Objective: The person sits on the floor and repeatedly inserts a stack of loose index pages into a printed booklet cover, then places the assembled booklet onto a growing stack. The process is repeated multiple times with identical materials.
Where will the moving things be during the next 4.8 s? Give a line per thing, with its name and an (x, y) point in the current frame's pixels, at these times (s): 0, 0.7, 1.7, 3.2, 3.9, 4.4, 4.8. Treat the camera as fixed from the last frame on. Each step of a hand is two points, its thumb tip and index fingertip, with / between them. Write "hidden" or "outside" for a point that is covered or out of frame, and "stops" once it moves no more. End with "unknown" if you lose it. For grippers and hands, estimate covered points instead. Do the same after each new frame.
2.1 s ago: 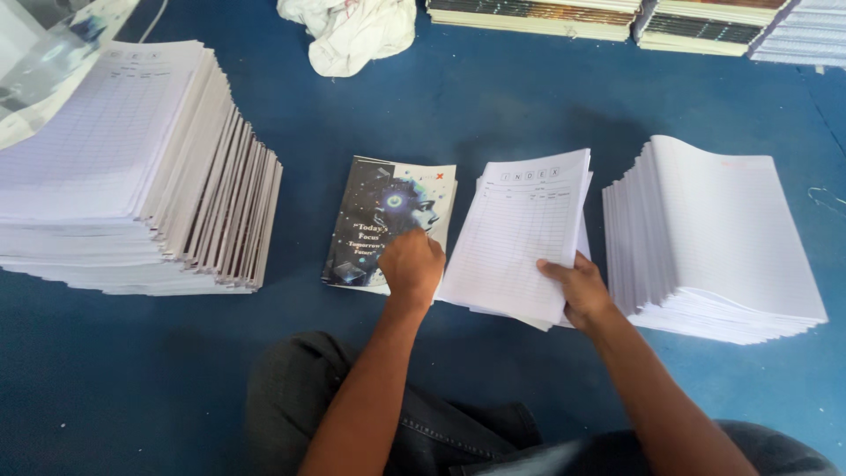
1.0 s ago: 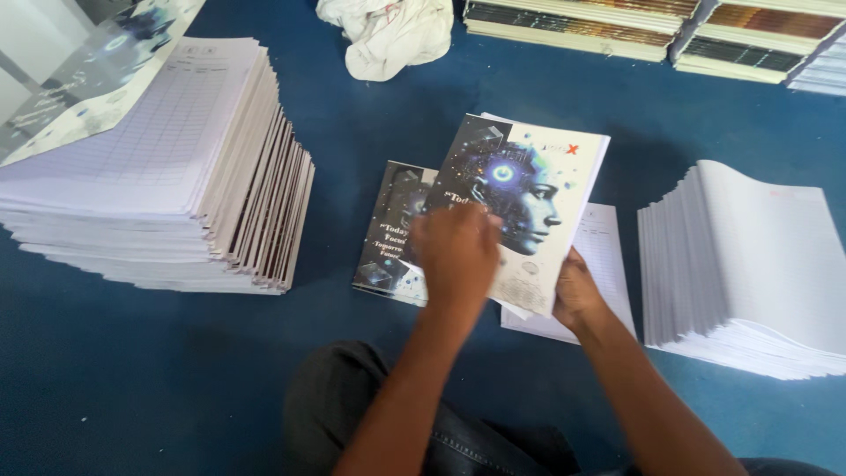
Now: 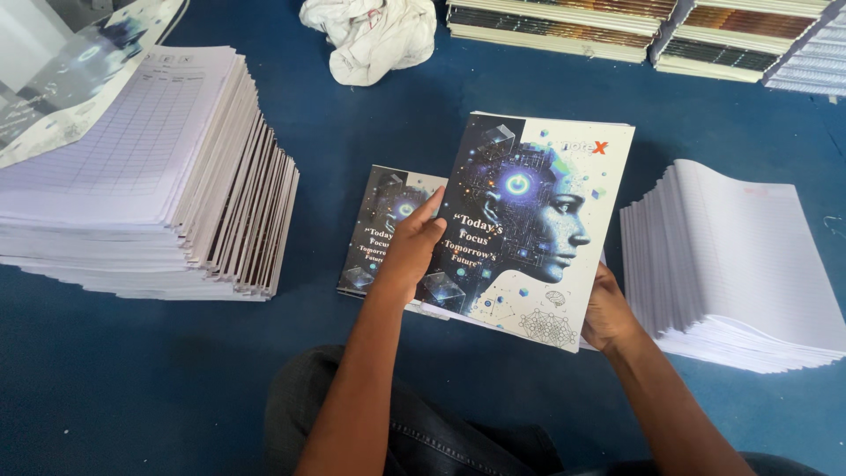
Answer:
printed booklet cover with face design: (526, 227) (530, 228) (526, 237) (303, 41) (119, 71) (155, 117) (158, 129)
left hand: (444, 218)/(444, 188) (453, 225)/(453, 194) (468, 244)/(458, 206) (139, 2)/outside outside (22, 105)/(21, 105) (35, 114)/(56, 124)
right hand: (557, 271)/(549, 257) (565, 270)/(557, 262) (600, 251)/(573, 254) (377, 42)/(372, 57) (134, 73)/(149, 72) (170, 126)/(193, 130) (185, 137)/(207, 125)

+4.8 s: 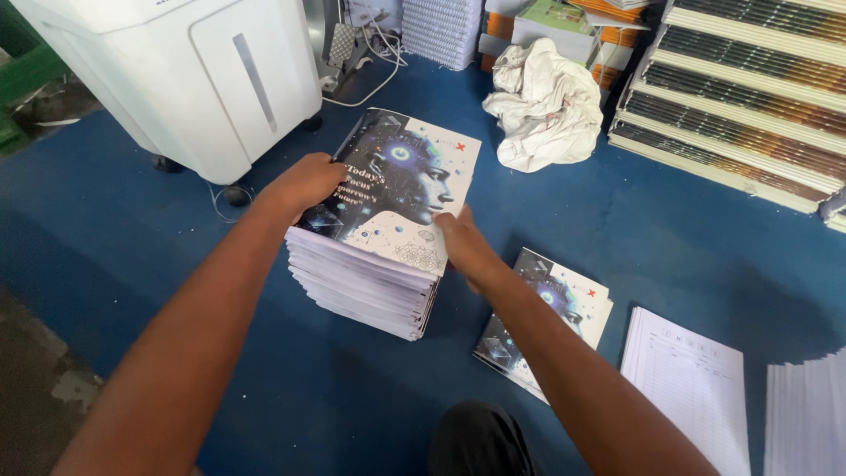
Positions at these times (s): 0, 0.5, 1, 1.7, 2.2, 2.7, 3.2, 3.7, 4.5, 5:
printed booklet cover with face design: (393, 189) (388, 198) (395, 193) (390, 172) (390, 172) (389, 172) (378, 148) (362, 118) (355, 96) (353, 90)
tall stack of booklets: (368, 278) (368, 278) (368, 278) (368, 278) (376, 270) (375, 269) (367, 243) (358, 214) (358, 188) (356, 184)
left hand: (342, 173)/(342, 176) (343, 190)/(337, 178) (344, 186)/(322, 155) (336, 313)/(331, 312) (349, 315)/(384, 320) (340, 309)/(386, 290) (326, 278)/(377, 256) (316, 249)/(364, 239) (313, 226)/(358, 226) (311, 226)/(358, 222)
right hand: (438, 215)/(443, 203) (431, 223)/(440, 202) (433, 219)/(434, 206) (464, 250)/(455, 267) (448, 278)/(432, 280) (439, 277)/(428, 273) (425, 250)/(413, 253) (405, 222)/(392, 229) (398, 201)/(393, 211) (397, 198)/(397, 212)

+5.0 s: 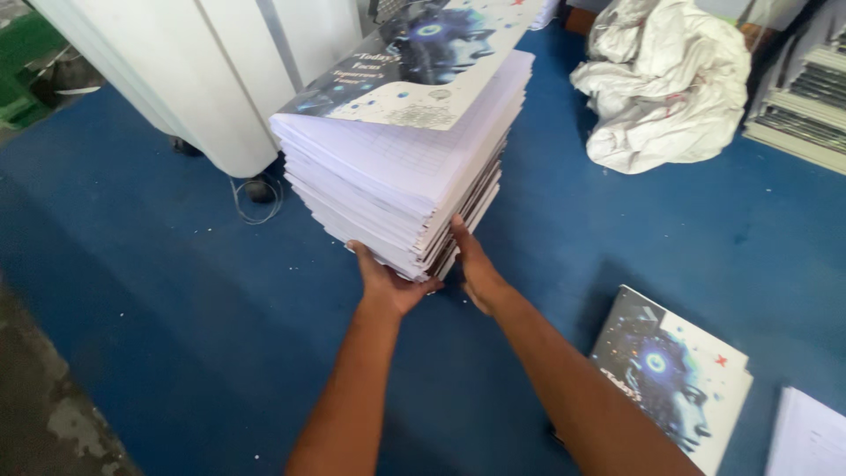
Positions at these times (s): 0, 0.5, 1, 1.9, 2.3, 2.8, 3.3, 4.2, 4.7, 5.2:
tall stack of booklets: (403, 178) (398, 154) stops
folded index sheet: (812, 439) (812, 439) (812, 439) (812, 439) outside outside outside outside outside outside
left hand: (345, 246)/(405, 238) (417, 298)/(426, 311) (623, 375)/(614, 349) outside outside outside outside (677, 466)/(662, 462) outside/(701, 451) outside
right hand: (463, 219)/(456, 227) (599, 295)/(572, 294) outside/(788, 475) outside outside outside outside outside outside outside

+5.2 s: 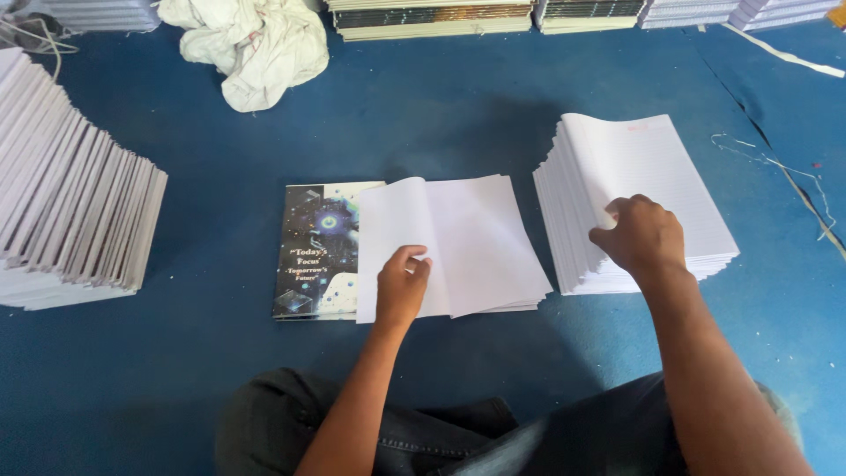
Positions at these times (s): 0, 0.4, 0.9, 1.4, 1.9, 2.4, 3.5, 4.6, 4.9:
folded index sheet: (439, 247) (439, 247) (439, 247) (439, 247) (439, 247) (436, 248) (465, 220) (451, 219) (449, 219)
folded bundle of ruled pages: (645, 185) (621, 189) (603, 192) (567, 195) (508, 195) (501, 212) hidden hidden hidden
left hand: (428, 262)/(424, 251) (529, 216)/(539, 227) (569, 211)/(570, 218) (510, 221)/(514, 219) (435, 236)/(436, 241) (398, 295)/(344, 271) (413, 246)/(401, 229) (400, 232)/(407, 216) (408, 230)/(420, 230)
right hand: (596, 235)/(611, 211) (557, 222)/(579, 208) (614, 209)/(656, 214) (606, 200)/(626, 214) (545, 222)/(550, 206) (529, 235)/(532, 219) (505, 239)/(505, 230) (496, 249)/(495, 229) (495, 253)/(493, 229)

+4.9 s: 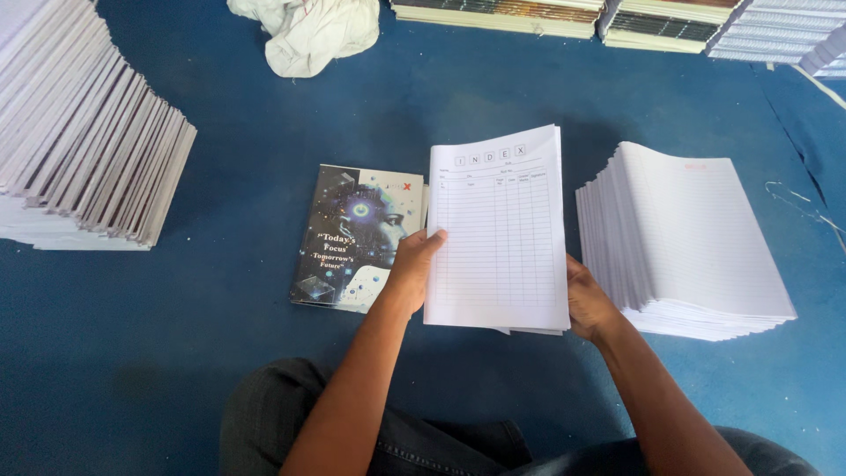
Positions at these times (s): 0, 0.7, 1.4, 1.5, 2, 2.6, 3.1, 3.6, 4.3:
folded index sheet: (497, 231) (501, 232) (495, 249) (497, 251) (495, 256) (514, 255) (512, 248) (476, 248) hidden
printed booklet cover with face design: (358, 238) (358, 238) (358, 238) (358, 238) (358, 238) (359, 240) (357, 240) (349, 238) (393, 232)
left hand: (445, 233)/(455, 234) (461, 239)/(465, 233) (460, 245)/(465, 240) (460, 247)/(465, 242) (454, 254)/(455, 257) (416, 282)/(402, 273) (397, 255)/(390, 262) (400, 247)/(389, 256) (449, 267)/(437, 272)
right hand: (534, 273)/(533, 246) (569, 240)/(537, 251) (529, 262)/(520, 264) (535, 259)/(525, 263) (523, 270)/(526, 258) (541, 266)/(542, 257) (537, 262)/(539, 247) (500, 263)/(504, 250) (440, 258)/(432, 246)

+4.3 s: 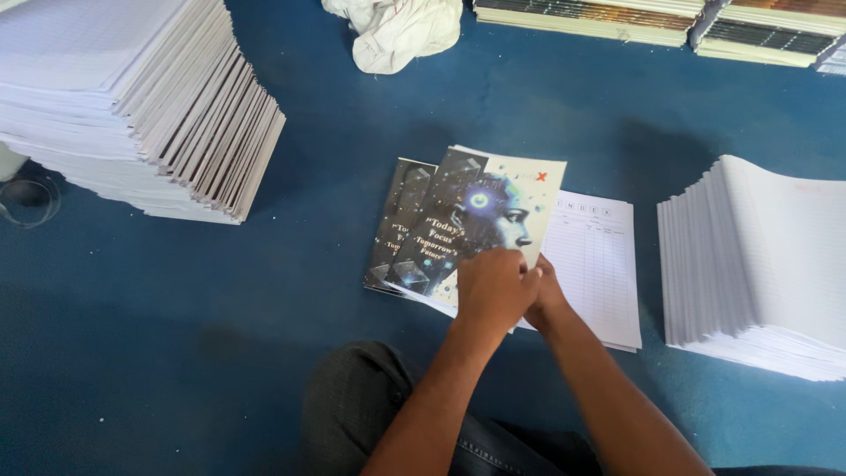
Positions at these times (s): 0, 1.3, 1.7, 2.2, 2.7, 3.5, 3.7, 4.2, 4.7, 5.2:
printed booklet cover with face design: (478, 227) (529, 225) (534, 224) (536, 222) (509, 210) (439, 210) (378, 209) (308, 222) (297, 222) (294, 221)
left hand: (532, 267)/(518, 271) (445, 210)/(449, 185) (448, 211)/(450, 186) (466, 232)/(455, 187) (449, 227)/(434, 186) (349, 189)/(338, 179) (312, 191)/(308, 183) (312, 195)/(311, 188) (310, 192)/(309, 185) (369, 190)/(369, 182)
right hand: (515, 259)/(506, 246) (557, 256)/(549, 249) (559, 258)/(553, 247) (569, 254)/(569, 246) (558, 219)/(542, 216) (470, 233)/(468, 219) (410, 228)/(411, 217) (341, 239)/(340, 229) (334, 232)/(332, 243) (384, 229)/(377, 230)

